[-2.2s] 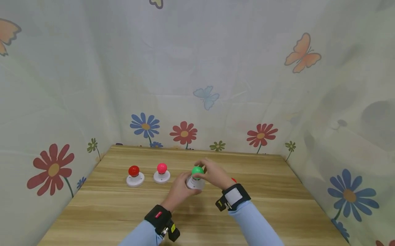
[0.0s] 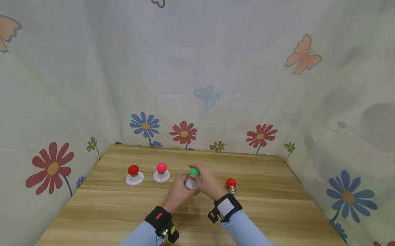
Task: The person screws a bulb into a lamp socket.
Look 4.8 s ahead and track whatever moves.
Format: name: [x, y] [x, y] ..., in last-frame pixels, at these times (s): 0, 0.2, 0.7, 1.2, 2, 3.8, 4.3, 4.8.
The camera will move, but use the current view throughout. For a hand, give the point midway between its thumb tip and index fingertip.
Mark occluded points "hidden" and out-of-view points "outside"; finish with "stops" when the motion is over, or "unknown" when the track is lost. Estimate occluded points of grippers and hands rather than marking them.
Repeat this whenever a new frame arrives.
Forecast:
green light bulb: [194, 173] [195, 172] [193, 170] [191, 171] [149, 176] [150, 180] stops
white round lamp socket: [191, 183] [191, 183] [191, 182] [191, 182] [150, 185] [150, 190] stops
left hand: [200, 180] [200, 181] [199, 178] [196, 178] [155, 181] [175, 196] [188, 172] [192, 182]
right hand: [193, 169] [194, 168] [197, 166] [222, 195] [220, 195] [218, 196] [219, 197] [222, 196]

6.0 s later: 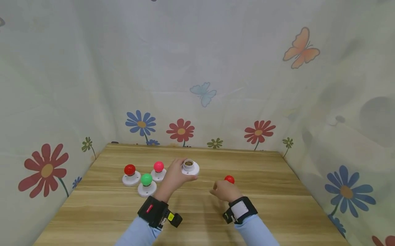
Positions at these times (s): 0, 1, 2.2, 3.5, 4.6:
white round lamp socket: [190, 167] [190, 171] [194, 175] stops
red light bulb: [230, 180] [225, 179] [195, 163] stops
left hand: [196, 166] [195, 169] [202, 171] stops
right hand: [216, 187] [227, 178] [195, 161] stops

